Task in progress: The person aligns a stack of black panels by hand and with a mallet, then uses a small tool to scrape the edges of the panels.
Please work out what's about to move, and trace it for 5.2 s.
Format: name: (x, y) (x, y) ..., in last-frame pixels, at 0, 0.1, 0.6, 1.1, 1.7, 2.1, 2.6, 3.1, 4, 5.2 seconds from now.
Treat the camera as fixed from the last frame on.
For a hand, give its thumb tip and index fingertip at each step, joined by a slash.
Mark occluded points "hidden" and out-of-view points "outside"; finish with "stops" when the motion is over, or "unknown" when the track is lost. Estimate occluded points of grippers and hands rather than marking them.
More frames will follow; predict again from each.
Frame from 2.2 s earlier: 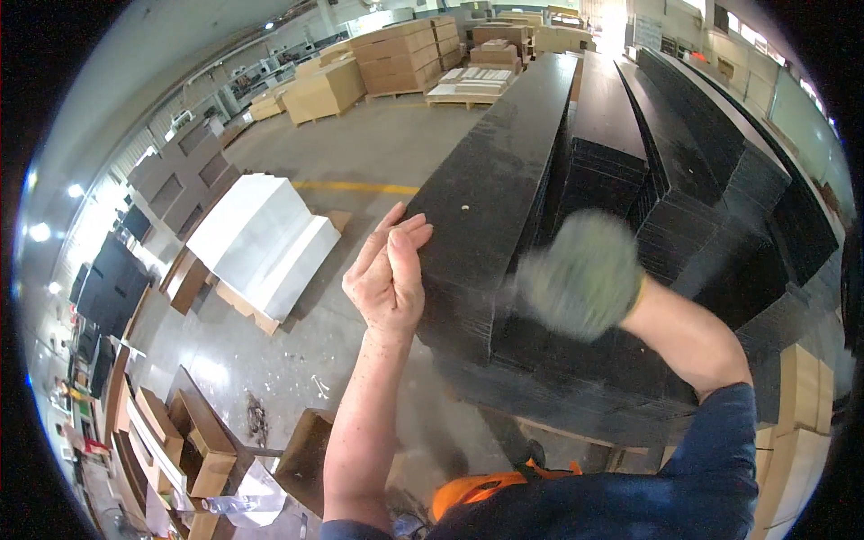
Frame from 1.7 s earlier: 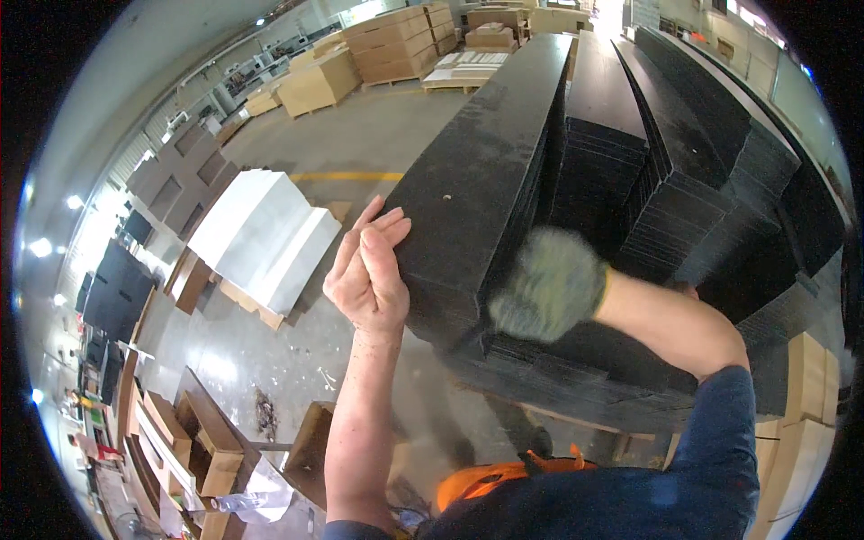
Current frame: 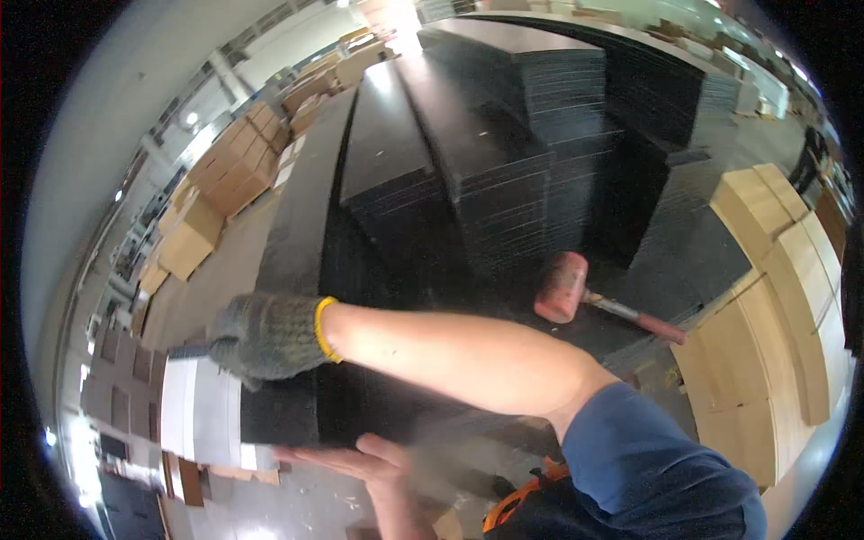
red rubber mallet: (578, 292) (578, 292) (578, 292) (578, 292) (598, 293) (578, 468) (516, 465) (296, 282) (319, 283) (319, 283)
flat metal scraper blade: (190, 351) (193, 347) (207, 308) (345, 359) (595, 403) (689, 404) (646, 386) (393, 156) (386, 466) (339, 345)
left hand: (365, 434)/(301, 457) (352, 426)/(291, 448) (429, 435)/(388, 448) (314, 432)/(246, 429) (286, 436)/(277, 408) (331, 457)/(298, 425) (314, 446)/(278, 421) (349, 441)/(305, 395) (251, 358)/(230, 345) (384, 456)/(340, 395)
right hand: (217, 359)/(236, 370) (222, 353)/(240, 362) (232, 337)/(248, 342) (598, 300)/(606, 264) (626, 303)/(653, 273) (605, 403)/(627, 383) (545, 445)/(568, 425) (351, 260)/(363, 235) (377, 493)/(367, 482) (299, 416)/(306, 399)

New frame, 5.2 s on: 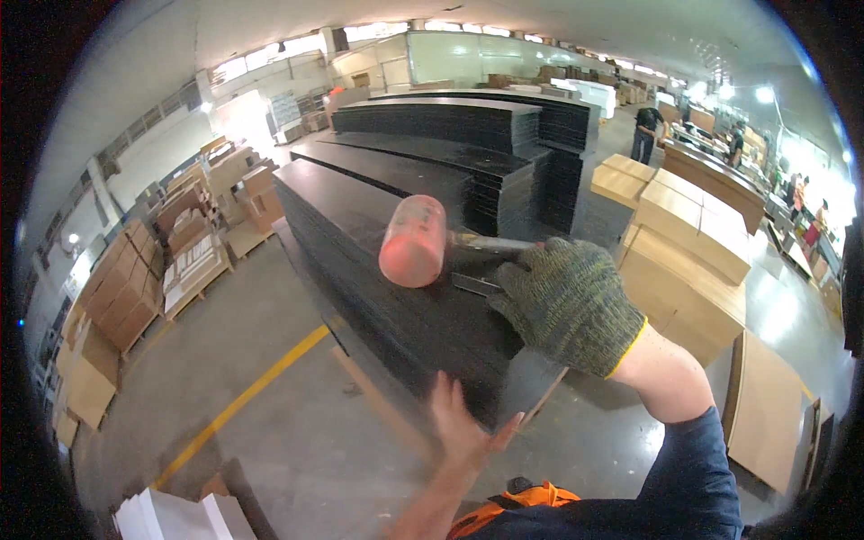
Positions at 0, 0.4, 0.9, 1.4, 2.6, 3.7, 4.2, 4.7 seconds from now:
flat metal scraper blade: (477, 286) (536, 284) stops
left hand: (516, 411)/(450, 379) (506, 426)/(458, 396) (504, 426)/(458, 403) (500, 415)/(467, 404) (298, 300)/(296, 299) (279, 235)/(282, 237) (281, 233)/(284, 236) (296, 235)/(300, 233)
right hand: (521, 307)/(519, 289) (563, 375)/(587, 342) (552, 394)/(545, 367) (551, 382)/(548, 356) (511, 413)/(514, 396) (512, 300)/(526, 294) (505, 295)/(520, 289) (479, 314)/(499, 306)

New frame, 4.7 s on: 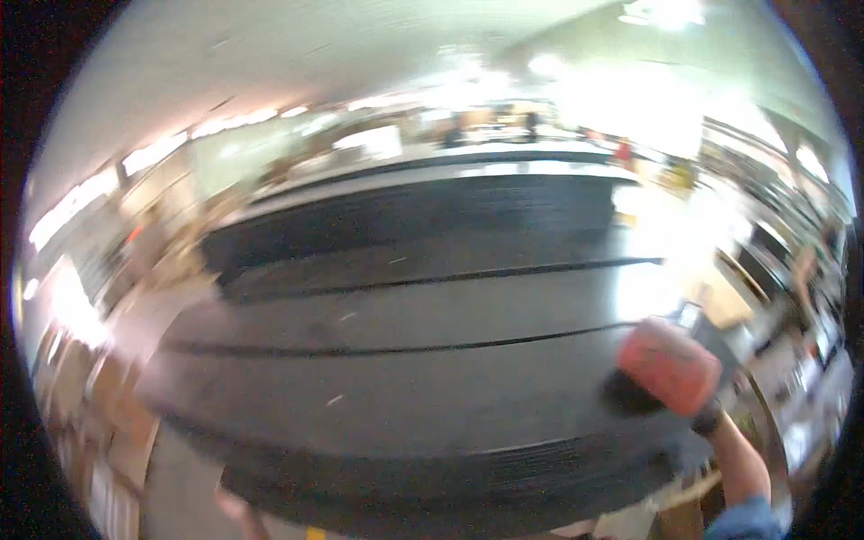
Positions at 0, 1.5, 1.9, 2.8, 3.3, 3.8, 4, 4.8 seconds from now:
red rubber mallet: (671, 369) (604, 352) (743, 274) (766, 414) outside outside outside (153, 492)
flat metal scraper blade: (689, 317) hidden hidden hidden hidden hidden hidden (98, 442)
left hand: (235, 479)/(233, 470) (615, 535)/(625, 501) (705, 451)/(746, 366) (715, 501)/(721, 500) outside unknown
right hand: (667, 383)/(667, 365) (638, 354)/(632, 332) (747, 305)/(748, 291) (760, 450)/(749, 444) outside outside outside (151, 491)/(152, 479)

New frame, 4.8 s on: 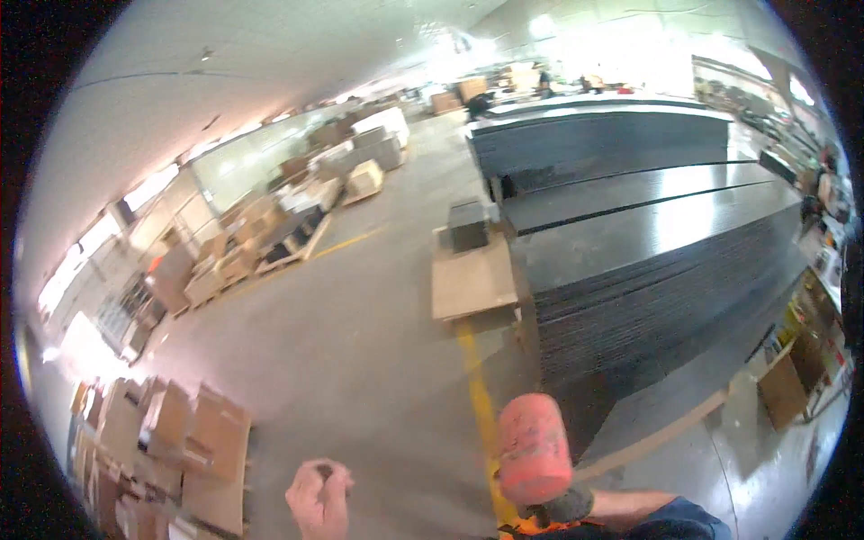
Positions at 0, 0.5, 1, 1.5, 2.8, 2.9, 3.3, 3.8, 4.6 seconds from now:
red rubber mallet: (535, 456) (632, 186) (625, 189) (633, 207) stops
flat metal scraper blade: (324, 471) (508, 225) (565, 213) (551, 209) stops
left hand: (340, 472)/(342, 478) (494, 231)/(496, 224) (560, 209)/(565, 206) (515, 218)/(514, 202) (531, 296)/(546, 275) (531, 297)/(547, 276) (525, 293)/(545, 277) (524, 302)/(547, 276) (523, 257)/(545, 260)
right hand: (516, 465)/(508, 446) (624, 234)/(637, 234) (630, 212)/(639, 213) (592, 353)/(624, 346) (516, 337)/(590, 342) (513, 336)/(589, 341) (520, 342)/(587, 335) (506, 343)/(578, 338) (504, 340)/(584, 332)

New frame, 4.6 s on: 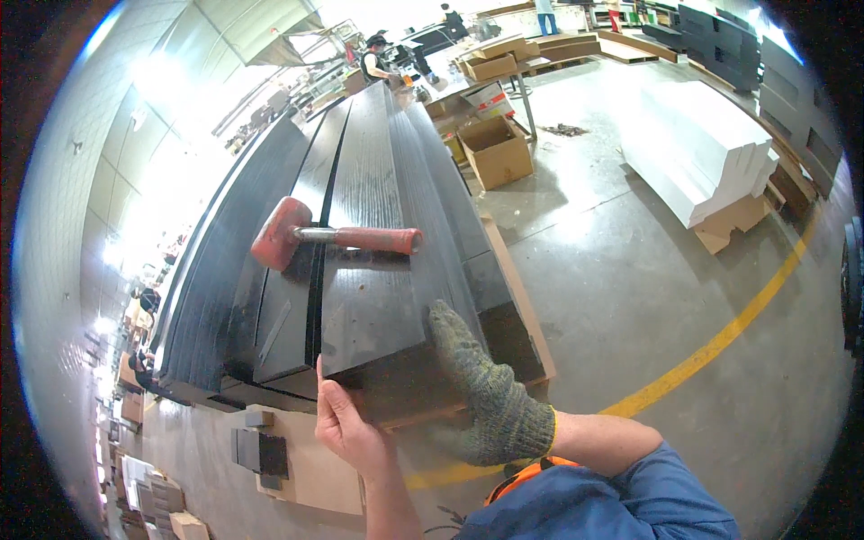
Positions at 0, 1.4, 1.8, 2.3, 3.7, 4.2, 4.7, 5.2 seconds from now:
red rubber mallet: (308, 235) (308, 235) (308, 235) (284, 234) (497, 364) (536, 347) (505, 368) (510, 367)
left hand: (323, 384)/(332, 361) (382, 386)/(362, 372) (390, 384)/(357, 367) (374, 373)/(356, 359) (349, 386)/(355, 355) (347, 389)/(350, 355) (344, 394)/(342, 359) unknown
right hand: (432, 427)/(441, 321) (437, 421)/(439, 342) (450, 419)/(450, 339) (337, 264)/(320, 249) (520, 393)/(525, 384) (533, 385)/(539, 363) (524, 399)/(527, 382) (527, 401)/(531, 379)

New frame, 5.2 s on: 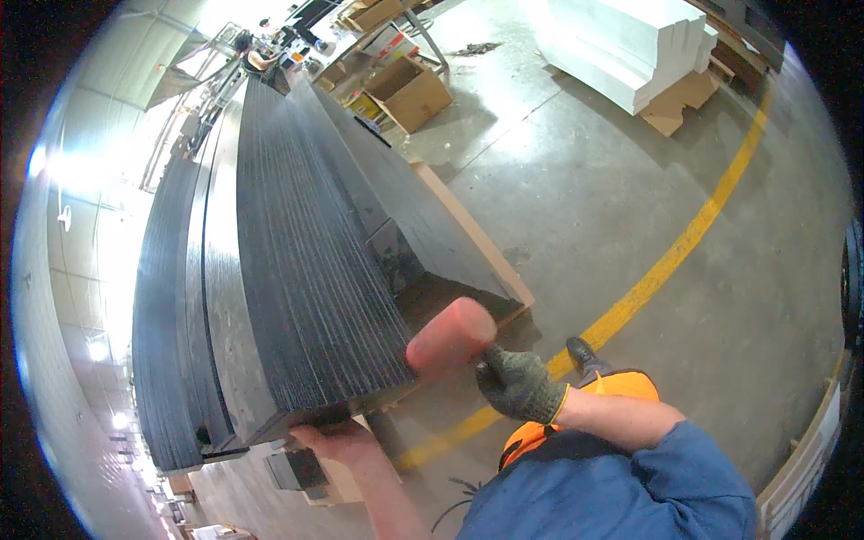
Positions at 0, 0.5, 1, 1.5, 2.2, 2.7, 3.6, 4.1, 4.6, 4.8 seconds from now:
red rubber mallet: (454, 340) (465, 330) (467, 335) (462, 331) (387, 300) (394, 330) (359, 309) (391, 311) (440, 295) (448, 291)
right hand: (482, 375)/(479, 349) (487, 371)/(484, 349) (487, 375)/(485, 357) (484, 373)/(479, 339) (416, 363)/(409, 329) (425, 383)/(410, 353) (403, 366)/(391, 344) (425, 363)/(413, 337) (443, 357)/(442, 324) (449, 352)/(452, 325)

